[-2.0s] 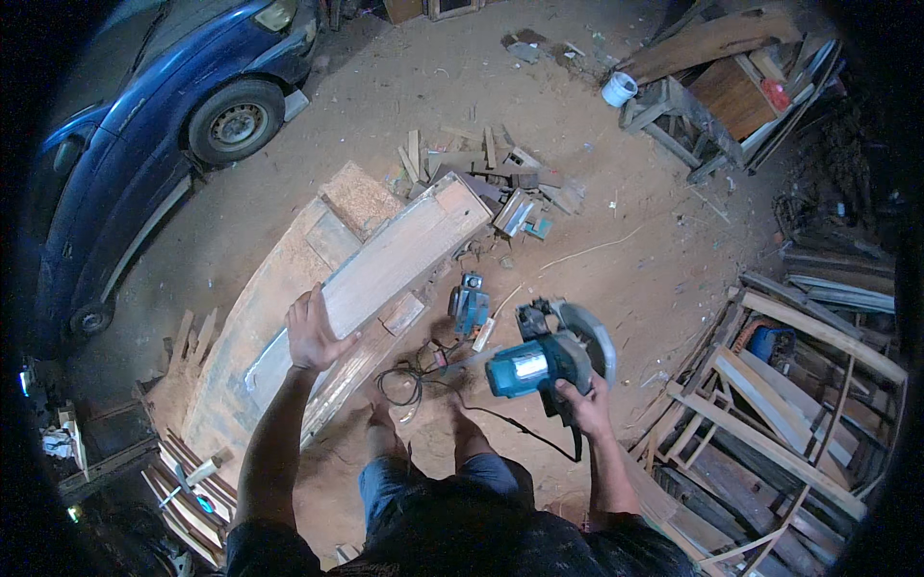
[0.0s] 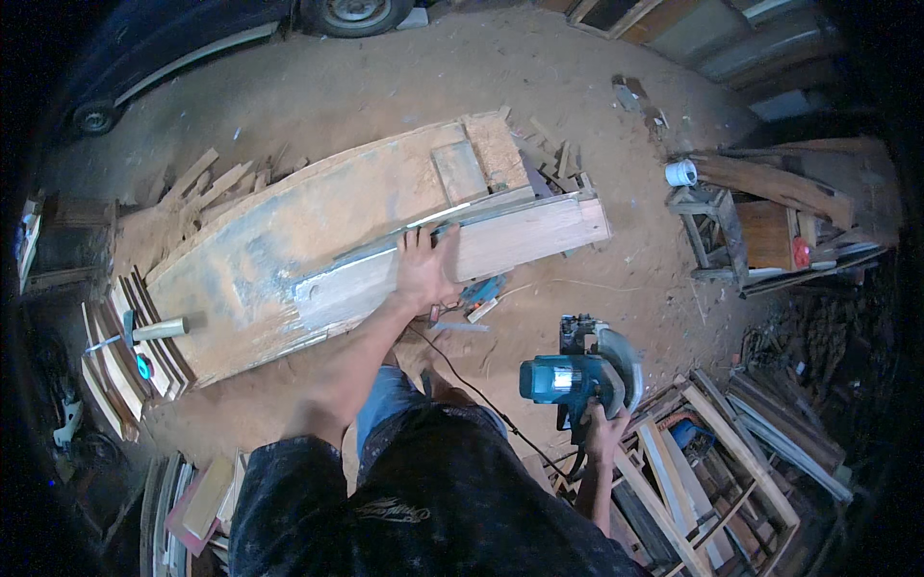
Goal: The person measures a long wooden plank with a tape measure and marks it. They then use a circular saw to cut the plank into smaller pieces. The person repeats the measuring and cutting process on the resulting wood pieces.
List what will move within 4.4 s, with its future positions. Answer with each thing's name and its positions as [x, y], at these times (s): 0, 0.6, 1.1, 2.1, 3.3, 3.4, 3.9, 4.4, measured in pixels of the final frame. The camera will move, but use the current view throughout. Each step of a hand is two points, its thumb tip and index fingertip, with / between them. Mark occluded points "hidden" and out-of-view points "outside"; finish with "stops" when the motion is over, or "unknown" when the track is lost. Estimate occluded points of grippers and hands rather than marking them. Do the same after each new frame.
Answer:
teal circular saw: [585, 375] [584, 329] [567, 289] [551, 242] [541, 197] [539, 197] [585, 393] [540, 450]
pale thick wooden plank: [455, 257] [451, 244] [469, 235] [458, 234] [417, 255] [417, 251] [454, 232] [409, 278]
left hand: [459, 287]/[454, 224] [491, 236]/[458, 207] [467, 230]/[443, 213] [461, 231]/[440, 210] [456, 251]/[433, 217] [455, 248]/[434, 213] [473, 263]/[466, 198] [401, 344]/[368, 253]
right hand: [595, 400]/[595, 398] [589, 366]/[597, 348] [568, 336]/[578, 321] [549, 291]/[556, 273] [531, 231]/[535, 212] [530, 236]/[536, 217] [568, 416]/[581, 403] [541, 455]/[549, 450]

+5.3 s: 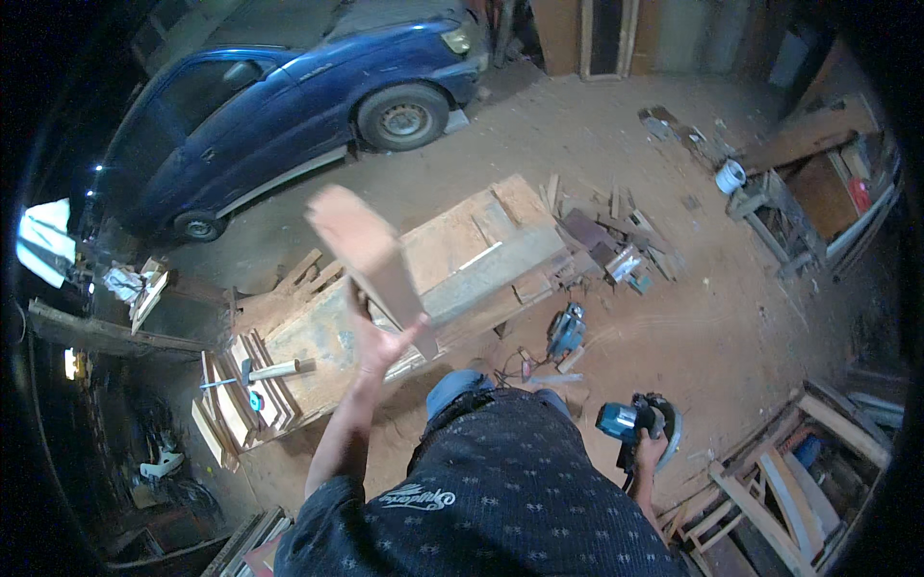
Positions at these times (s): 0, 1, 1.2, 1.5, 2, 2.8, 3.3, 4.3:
teal circular saw: [641, 426] [634, 438] [622, 440] [609, 447] [615, 440] [623, 428] [629, 421] hidden
pale thick wooden plank: [375, 267] [481, 260] [485, 257] [496, 266] [482, 259] [472, 262] [494, 271] [504, 263]
left hand: [422, 319]/[349, 270] [478, 291]/[461, 274] [480, 295]/[461, 247] [488, 305]/[474, 251] [475, 260]/[473, 254] [484, 257]/[467, 247] [511, 283]/[496, 254] [535, 269]/[516, 229]
right hand: [641, 429]/[649, 419] [637, 441]/[639, 442] [630, 440]/[631, 442] [614, 449]/[615, 450] [606, 448]/[609, 446] [604, 425]/[607, 422] [608, 428]/[611, 425] [617, 435]/[620, 429]

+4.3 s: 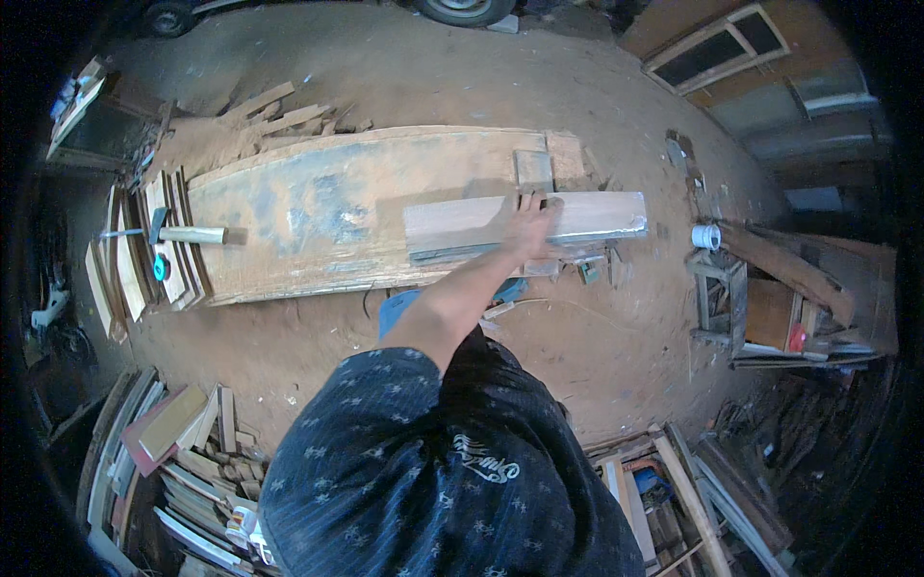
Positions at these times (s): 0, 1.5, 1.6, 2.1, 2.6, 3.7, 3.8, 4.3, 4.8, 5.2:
teal circular saw: hidden [488, 425] [487, 426] [501, 423] [522, 410] [541, 385] [552, 382] [594, 318] [579, 280] [582, 275]
pale thick wooden plank: [525, 224] [554, 208] [550, 209] [547, 219] [521, 223] [506, 213] [506, 213] [507, 209] [529, 211] [515, 195]
left hand: [553, 248]/[559, 200] [526, 240]/[552, 186] [524, 240]/[551, 186] [490, 194]/[474, 159] [398, 214]/[402, 217] [388, 213]/[376, 233] [385, 211]/[373, 229] [389, 199]/[366, 195] [505, 200]/[490, 189] [494, 192]/[482, 180]
right hand: [537, 421]/[540, 416] [489, 423]/[491, 422] [488, 424]/[490, 423] [495, 422]/[498, 420] [513, 411]/[515, 408] [539, 391]/[548, 385] [549, 389]/[559, 382] [590, 347]/[601, 332] [568, 311]/[584, 293] [562, 307]/[582, 285]

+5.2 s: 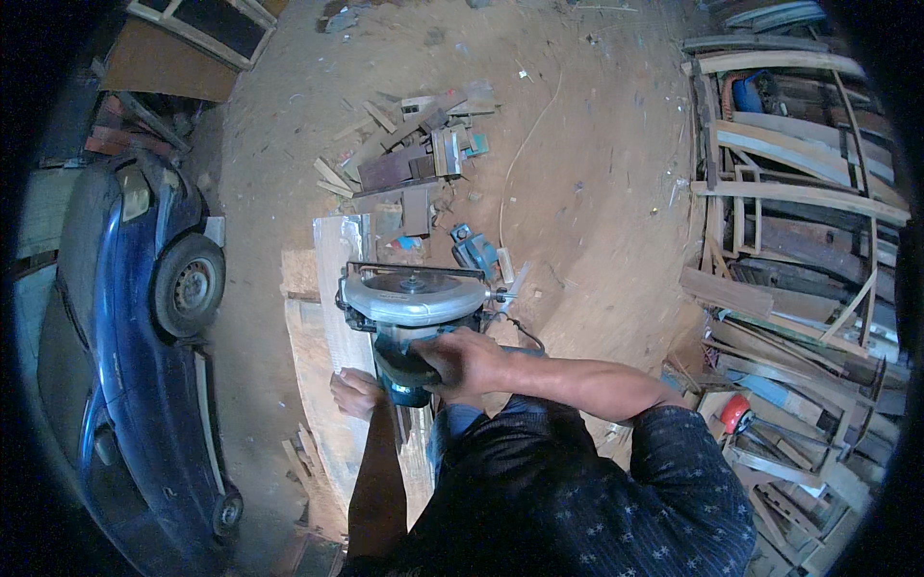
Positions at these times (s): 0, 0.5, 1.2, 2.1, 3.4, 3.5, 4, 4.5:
teal circular saw: [411, 320] [394, 317] [356, 318] [501, 276] [545, 264] stops
pale thick wooden plank: [348, 335] [350, 339] [363, 343] [368, 343] [357, 356] [367, 349] [382, 349] [411, 449]
weathered gray wooden plank: hidden hidden hidden hidden [390, 359] [399, 356] [415, 341] [437, 440]
left hand: [344, 370]/[336, 373] [345, 368]/[342, 370] [348, 365]/[341, 366] [350, 372]/[339, 374] [351, 442]/[353, 458] [365, 446]/[374, 451] [377, 439]/[397, 433] [407, 538]/[406, 544]
right hand: [434, 390]/[414, 347] [413, 382]/[403, 349] [373, 389]/[355, 347] [523, 316]/[515, 286] [397, 230]/[396, 224] [348, 255]/[350, 235] [346, 314]/[347, 288] [392, 428]/[382, 407]

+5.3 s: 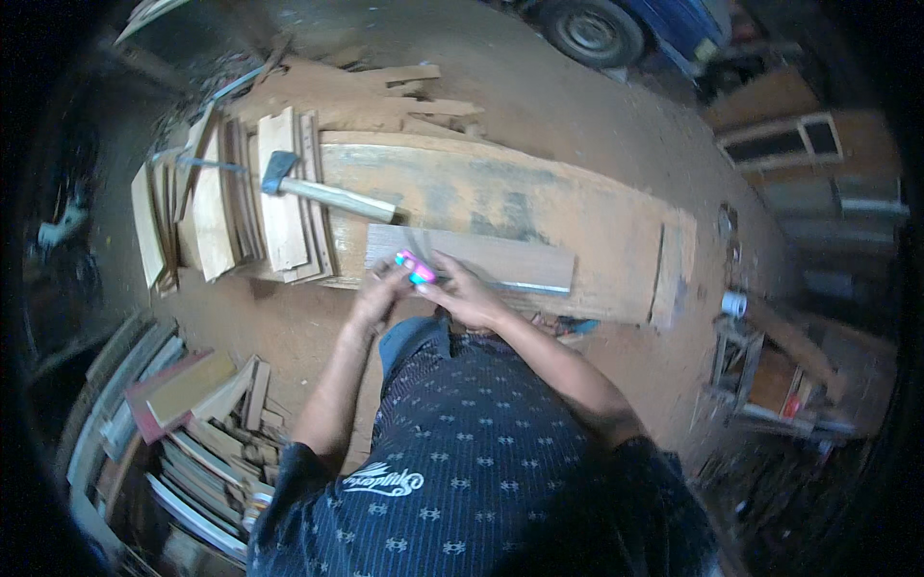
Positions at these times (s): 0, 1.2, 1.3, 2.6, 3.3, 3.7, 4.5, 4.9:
pale thick wooden plank: [474, 260] [474, 260] [474, 260] [509, 239] [501, 189] stops
weathered gray wooden plank: hidden [476, 282] [476, 282] [476, 282] [470, 264] [505, 263] [510, 266] [515, 297]
teal and pink tape measure: [416, 270] [584, 285] [586, 286] [607, 280] [548, 294] [516, 311] [557, 378] [562, 391]
left hand: [405, 258]/[405, 254] [359, 248]/[358, 255] [361, 247]/[359, 254] [430, 223]/[401, 209] [390, 263]/[374, 260] [437, 277]/[419, 264] [467, 278]/[455, 240] [467, 316]/[476, 280]
right hand: [427, 288]/[438, 260] [579, 296]/[586, 275] [580, 296]/[587, 275] [611, 258]/[601, 266] [551, 277]/[542, 282] [518, 295]/[515, 295] [560, 366]/[554, 359] [571, 381]/[564, 375]

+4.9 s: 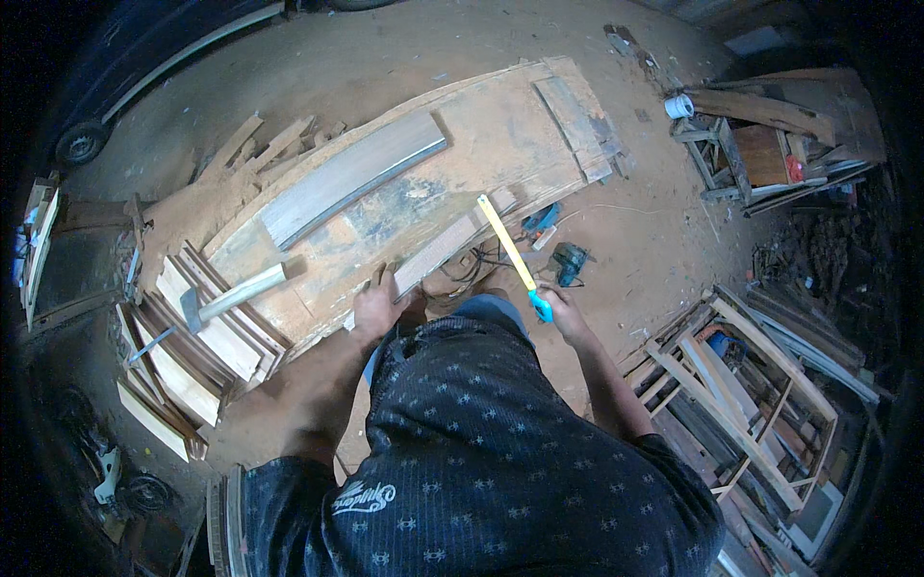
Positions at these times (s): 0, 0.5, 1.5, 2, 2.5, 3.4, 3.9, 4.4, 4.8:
weathered gray wooden plank: [433, 254] [441, 269] [428, 254] [372, 215] [377, 217] [289, 263] [316, 273] [318, 278] [315, 297]
teal and pink tape measure: [540, 304] [549, 299] [546, 305] [519, 282] [504, 267] [505, 218] [533, 226] [563, 252] [544, 227]
left hand: [406, 301]/[390, 266] [426, 316]/[412, 270] [414, 299]/[406, 267] [391, 276]/[344, 257] [346, 187]/[339, 205] [283, 277]/[256, 244] [354, 281]/[288, 276] [362, 288]/[294, 274] [336, 327]/[299, 274]
right hand: [540, 291]/[532, 289] [549, 285]/[543, 280] [547, 289]/[540, 283] [514, 267]/[508, 260] [496, 254]/[491, 247] [503, 198]/[490, 190] [521, 242]/[507, 214] [541, 274]/[528, 234] [532, 256]/[507, 221]

